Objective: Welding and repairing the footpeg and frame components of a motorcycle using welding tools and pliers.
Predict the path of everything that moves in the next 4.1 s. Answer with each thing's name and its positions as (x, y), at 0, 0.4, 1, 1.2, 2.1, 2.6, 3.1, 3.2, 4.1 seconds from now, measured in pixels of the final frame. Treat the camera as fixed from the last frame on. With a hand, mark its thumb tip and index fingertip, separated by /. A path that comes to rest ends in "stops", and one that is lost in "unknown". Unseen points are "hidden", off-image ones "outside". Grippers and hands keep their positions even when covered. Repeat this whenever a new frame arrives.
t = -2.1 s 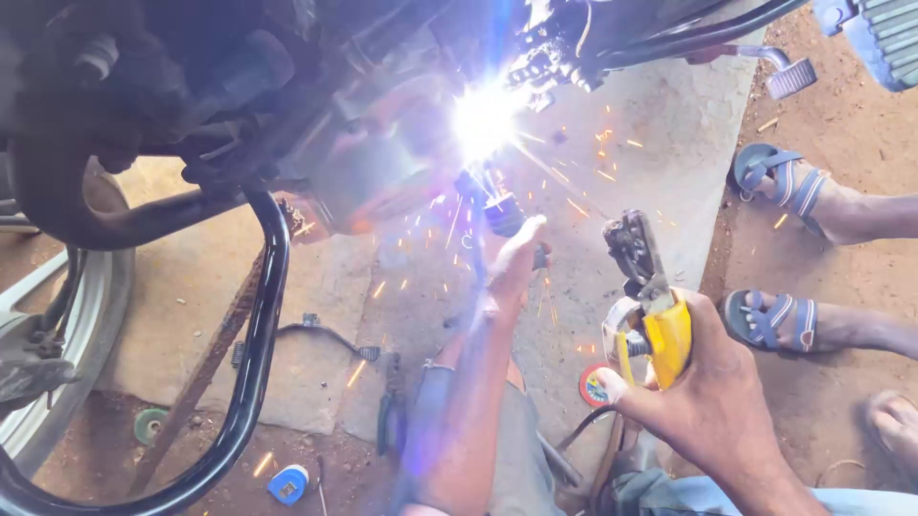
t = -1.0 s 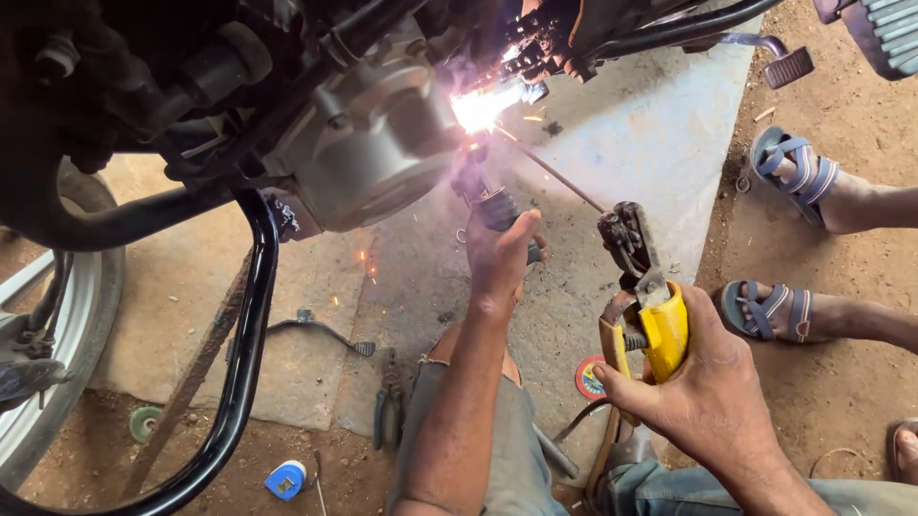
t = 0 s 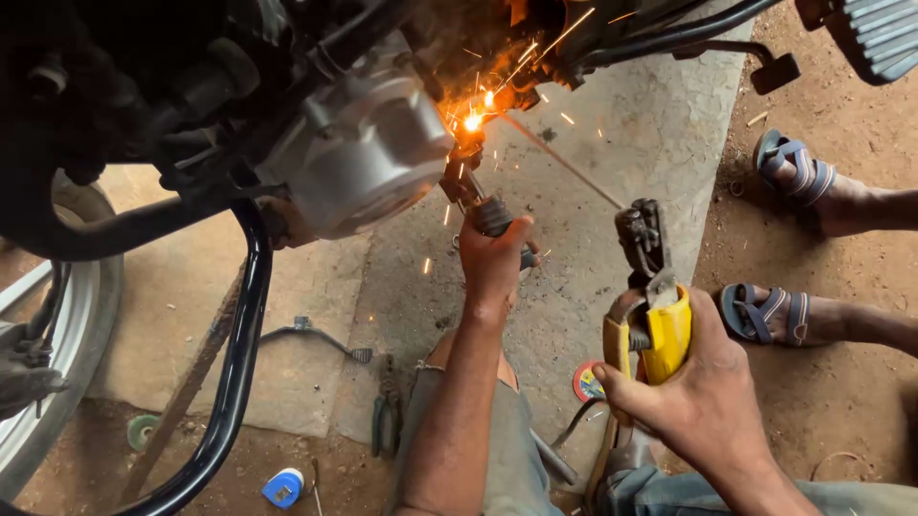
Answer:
yellow welding electrode holder with rod: (661, 324) (660, 358) (618, 369) (613, 361) (599, 353) (601, 352) (599, 349) (599, 350) (607, 352)
left hand: (527, 218)/(507, 212) (531, 211)/(512, 204) (535, 221)/(521, 213) (533, 222)/(515, 212) (528, 234)/(506, 226) stops
right hand: (601, 371)/(653, 299) (600, 407)/(652, 333) (567, 411)/(620, 319) (560, 409)/(612, 317) (564, 411)/(599, 322) (559, 406)/(600, 311) stops

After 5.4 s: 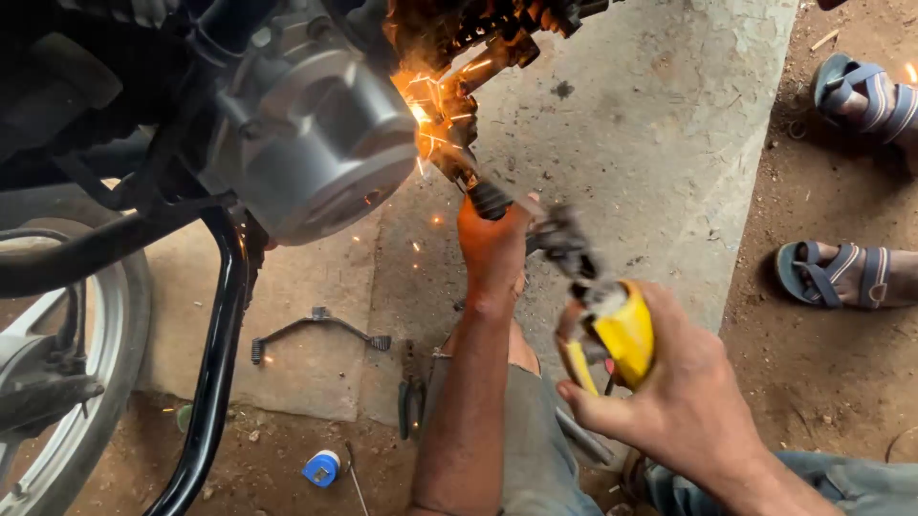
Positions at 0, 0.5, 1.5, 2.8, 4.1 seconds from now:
yellow welding electrode holder with rod: (618, 327) (756, 377) (635, 278) (726, 277) (645, 262)
left hand: (531, 195)/(513, 193) (531, 194)/(513, 193) (530, 199)/(511, 193) (528, 195)/(510, 183) (420, 198)/(459, 185)
right hand: (565, 393)/(608, 295) (675, 426)/(739, 357) (646, 307)/(652, 269) (695, 307)/(724, 256) (633, 304)/(646, 271)

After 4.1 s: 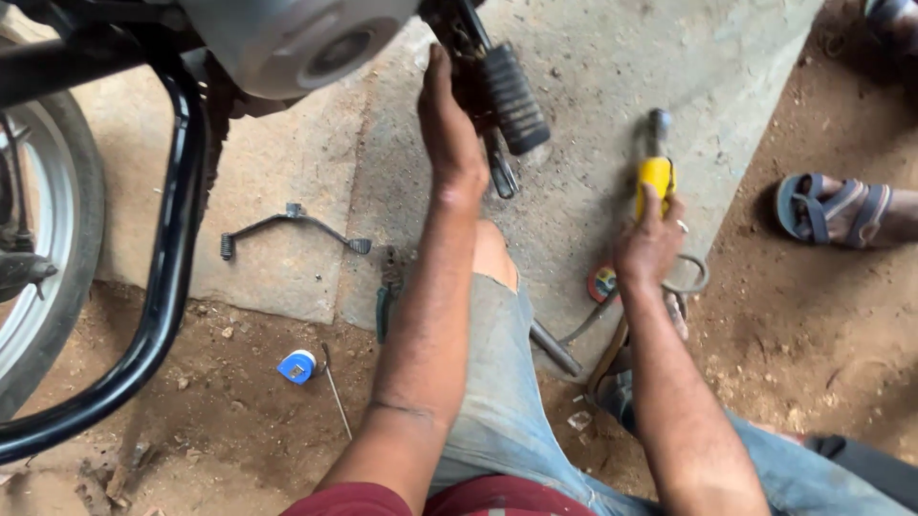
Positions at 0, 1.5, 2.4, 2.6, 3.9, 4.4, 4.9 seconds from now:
yellow welding electrode holder with rod: (654, 181) (655, 144) stops
black ribbed rubber footpeg: (514, 97) (513, 70) (513, 70) (508, 78) (534, 72) (515, 45) (513, 42)
black metal side stand: (499, 161) (499, 161) (499, 161) (499, 161) (499, 115) hidden hidden
left hand: (432, 60)/(475, 54) (449, 4)/(456, 21) (496, 77)/(527, 86) (496, 83)/(519, 78) (430, 70)/(450, 78) (483, 39)/(515, 40) (483, 39)/(513, 53)
right hand: (635, 223)/(655, 188) (515, 109)/(523, 78) outside outside (517, 152)/(523, 136) (493, 143)/(507, 140) (494, 131)/(503, 129)

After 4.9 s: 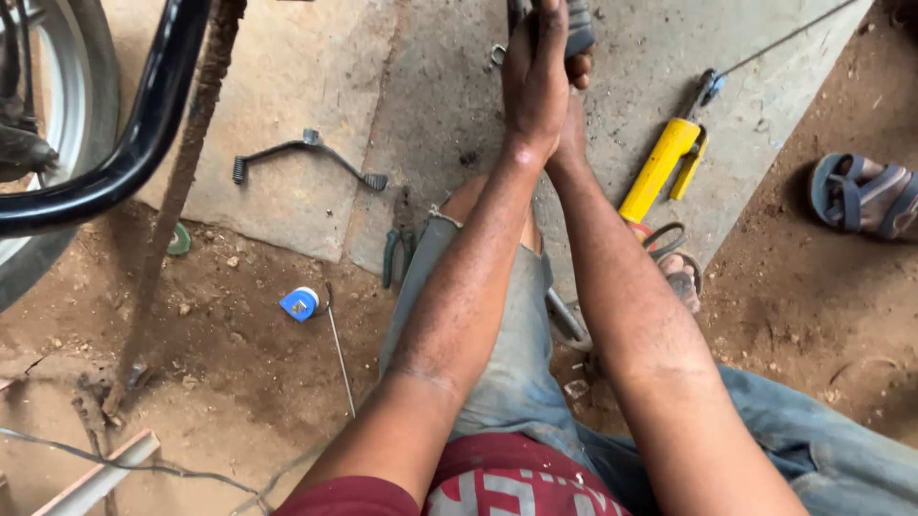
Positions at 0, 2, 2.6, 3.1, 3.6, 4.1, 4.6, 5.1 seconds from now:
black ribbed rubber footpeg: (574, 23) hidden (619, 135) stops
black metal side stand: hidden hidden (544, 52) (533, 62) (521, 71) (530, 68) (524, 73) (525, 62)
left hand: (550, 12)/(574, 33) (576, 45)/(580, 62) (494, 107)/(512, 124) (456, 515)/(428, 459) outside/(459, 482) outside/(454, 475) outside/(459, 477) outside/(468, 474)
right hand: (532, 117)/(540, 117) (556, 110)/(550, 105) (550, 99)/(555, 102) (533, 90)/(539, 84) (542, 92)/(548, 94) (560, 84)/(564, 63) (536, 95)/(555, 86) (547, 84)/(546, 78)

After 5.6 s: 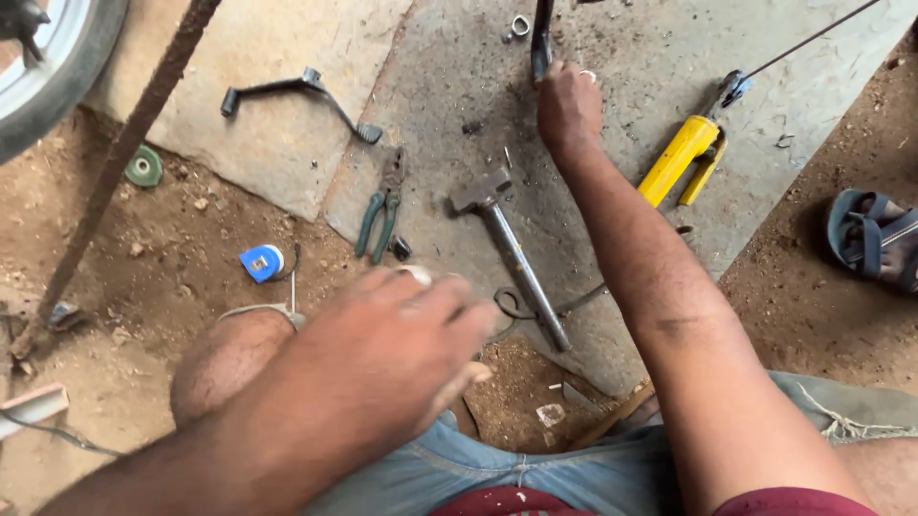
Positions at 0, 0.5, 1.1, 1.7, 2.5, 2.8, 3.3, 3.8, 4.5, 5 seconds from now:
black metal side stand: (542, 32) (551, 5) (541, 17) outside outside outside outside outside outside outside
left hand: (477, 367)/(478, 315) (507, 334)/(508, 285) (498, 346)/(503, 295) (476, 336)/(503, 283) (494, 355)/(493, 296) (493, 352)/(490, 292) (490, 350)/(491, 288) (514, 302)/(496, 263) outside outside

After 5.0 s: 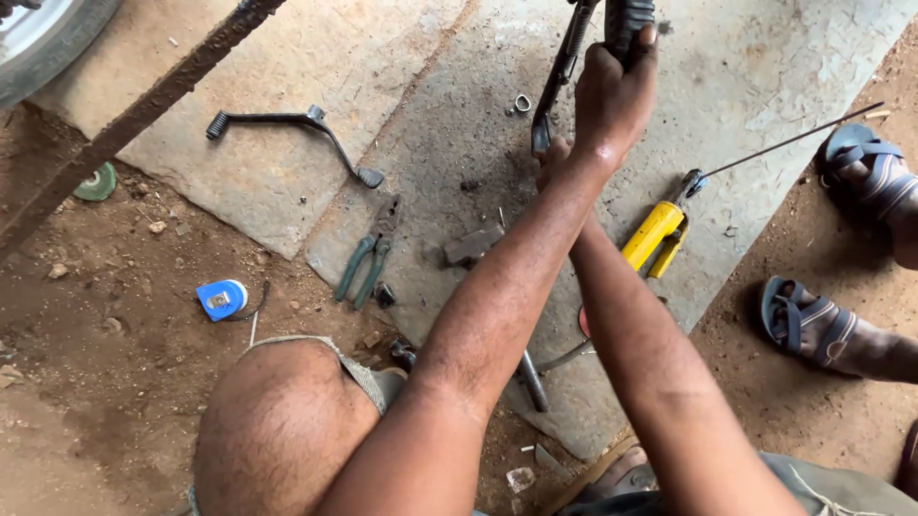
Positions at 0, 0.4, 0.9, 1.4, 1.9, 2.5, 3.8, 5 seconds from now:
yellow welding electrode holder with rod: (653, 235) (653, 235) (653, 235) (650, 238) (682, 244) (633, 300) (614, 278) (614, 278)
black ribbed rubber footpeg: (628, 22) (623, 17) (615, 23) (623, 26) (604, 65) (605, 74) (595, 78) (597, 72)
black metal side stand: (559, 72) (561, 82) (558, 90) (558, 90) hidden hidden hidden hidden
left hand: (653, 34)/(623, 58) (646, 35)/(627, 58) (643, 36)/(626, 62) (652, 38)/(620, 67) (631, 81)/(600, 97) (604, 47)/(602, 75) outside/(566, 5) outside/(569, 17)
right hand: (532, 173)/(541, 172) (538, 175)/(548, 172) (616, 185)/(628, 192) (615, 245)/(664, 240) (648, 256)/(711, 256) (634, 223)/(648, 225) (615, 78)/(592, 105) (619, 75)/(593, 101)

